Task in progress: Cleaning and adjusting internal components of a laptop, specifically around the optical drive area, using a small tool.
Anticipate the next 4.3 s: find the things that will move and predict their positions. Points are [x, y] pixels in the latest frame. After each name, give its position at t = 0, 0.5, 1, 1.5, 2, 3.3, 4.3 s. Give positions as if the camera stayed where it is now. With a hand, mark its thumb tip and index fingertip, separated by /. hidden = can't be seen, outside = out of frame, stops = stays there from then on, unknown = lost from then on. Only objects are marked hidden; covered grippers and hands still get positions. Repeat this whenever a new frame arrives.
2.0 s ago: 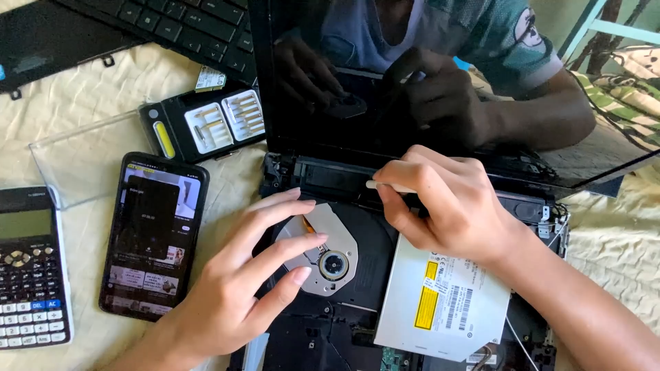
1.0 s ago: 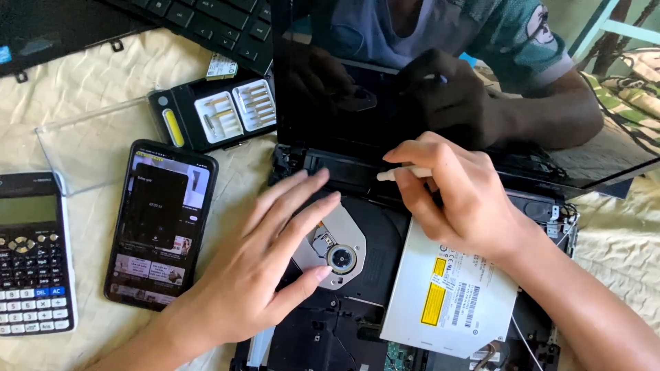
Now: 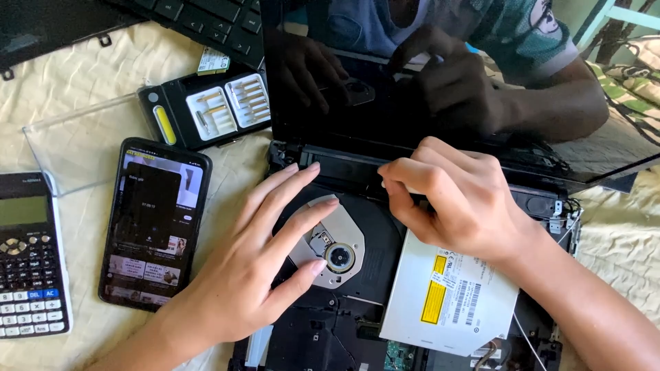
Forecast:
small white screwdriver: [386, 183] [412, 185] [413, 181] [414, 184] [411, 186] [408, 205] hidden
left hand: [324, 261]/[338, 204] [324, 263]/[338, 204] [322, 261]/[337, 205] [320, 266]/[329, 197] [305, 275]/[314, 189] [312, 271]/[315, 190] [312, 257]/[319, 194]
right hand: [390, 171]/[393, 172] [390, 182]/[398, 165] [390, 178]/[395, 163] [389, 179]/[397, 172] [402, 168]/[395, 167] [378, 191]/[373, 202] [370, 193]/[389, 199]

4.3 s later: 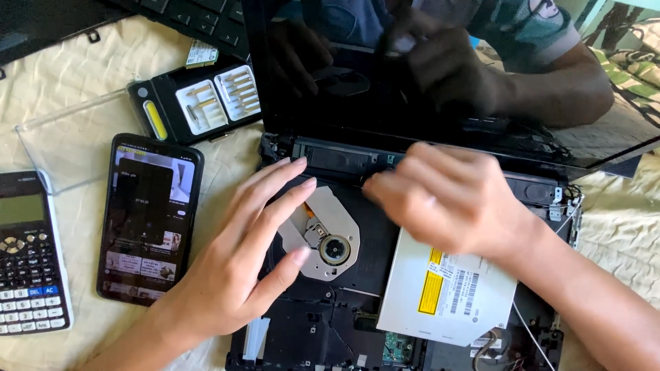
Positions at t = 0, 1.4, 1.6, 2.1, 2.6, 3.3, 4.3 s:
small white screwdriver: hidden [386, 180] [386, 176] [397, 170] [408, 163] [410, 162] [417, 162]
left hand: [306, 249]/[311, 185] [303, 243]/[317, 190] [303, 243]/[322, 195] [303, 241]/[322, 204] [305, 242]/[327, 206] [309, 253]/[330, 217] [310, 252]/[318, 195]
right hand: [364, 183]/[383, 188] [370, 185]/[415, 201] [393, 164]/[429, 191] [374, 170]/[413, 186] [384, 151]/[406, 157] [385, 151]/[399, 153] [393, 151]/[386, 139]

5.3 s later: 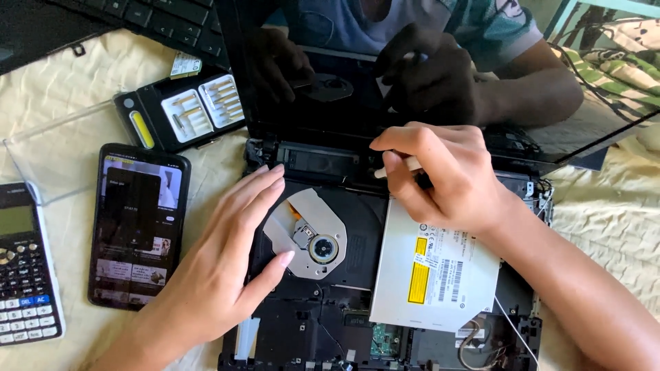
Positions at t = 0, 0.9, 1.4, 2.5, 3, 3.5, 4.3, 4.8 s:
small white screwdriver: [408, 165] [401, 167] [402, 162] [377, 165] [399, 167] [399, 167] [395, 170] [389, 170]
left hand: [291, 254]/[280, 183] [252, 242]/[227, 177] [256, 249]/[257, 197] [240, 245]/[256, 212] [249, 259]/[265, 220] [239, 249]/[267, 223] stops
right hand: [393, 153]/[384, 147] [372, 161]/[379, 149] [367, 170]/[387, 140] [372, 181]/[388, 153] [391, 162]/[426, 158] [410, 160]/[425, 158] [376, 184]/[414, 168] [406, 161]/[386, 156]

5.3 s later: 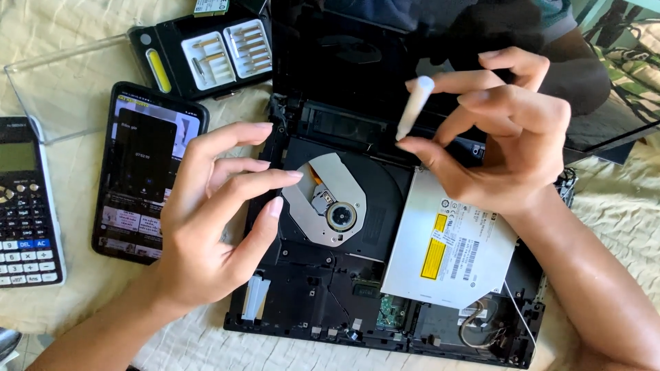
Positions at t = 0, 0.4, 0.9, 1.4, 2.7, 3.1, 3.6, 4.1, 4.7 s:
small white screwdriver: [415, 107] [356, 113] [331, 102] [351, 109] [376, 131] [396, 266] [385, 267] [362, 264] [381, 290]
left hand: [272, 197]/[293, 176] [272, 199]/[292, 175] [274, 199]/[292, 166] [306, 219]/[302, 152] [304, 211]/[313, 164] [304, 214]/[317, 179] [300, 213]/[312, 175] [301, 214]/[297, 156] [298, 209]/[300, 158]
right hand: [402, 137]/[479, 113] [441, 113]/[467, 105] [362, 164]/[347, 133] [361, 158]/[366, 100] [385, 126]/[394, 118] [364, 274]/[376, 267] [343, 273]/[358, 261] [355, 285]/[360, 270] [351, 290]/[356, 299]

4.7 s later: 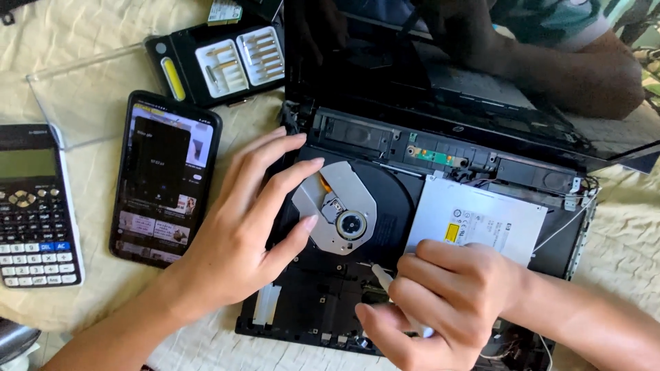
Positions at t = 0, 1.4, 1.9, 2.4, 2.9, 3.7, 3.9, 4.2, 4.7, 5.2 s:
small white screwdriver: [400, 299] [377, 281] hidden hidden hidden [401, 318] [413, 314] [414, 315] [407, 306] [408, 314]
left hand: [315, 214]/[318, 162] [317, 216]/[327, 162] [365, 297]/[396, 203] [390, 265]/[408, 209] [381, 280]/[374, 265] [393, 292]/[389, 275] [395, 293]/[389, 276] [394, 292]/[384, 273] [394, 292]/[383, 275] [399, 297]/[388, 275]
right hand: [369, 298]/[374, 308] [345, 315]/[372, 293] [361, 302]/[375, 272] [380, 283]/[372, 271] [368, 285]/[366, 240] [386, 326]/[388, 297] [407, 332]/[392, 285] [401, 322]/[393, 292] [391, 308]/[392, 292] [391, 313]/[391, 296]

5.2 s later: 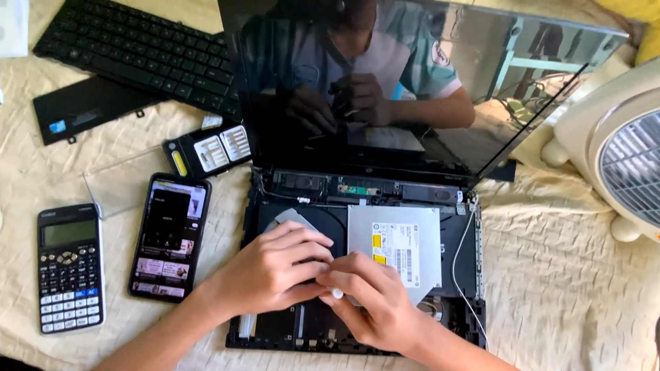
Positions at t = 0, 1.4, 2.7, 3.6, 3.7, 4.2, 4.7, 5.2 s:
small white screwdriver: [336, 292] [343, 292] [333, 283] [327, 302] [328, 300] [336, 299] stops
right hand: [324, 293]/[324, 281] [325, 293]/[330, 286] [331, 311]/[325, 297] [327, 314]/[321, 290] [329, 310]/[321, 290] [333, 307]/[330, 293] stops

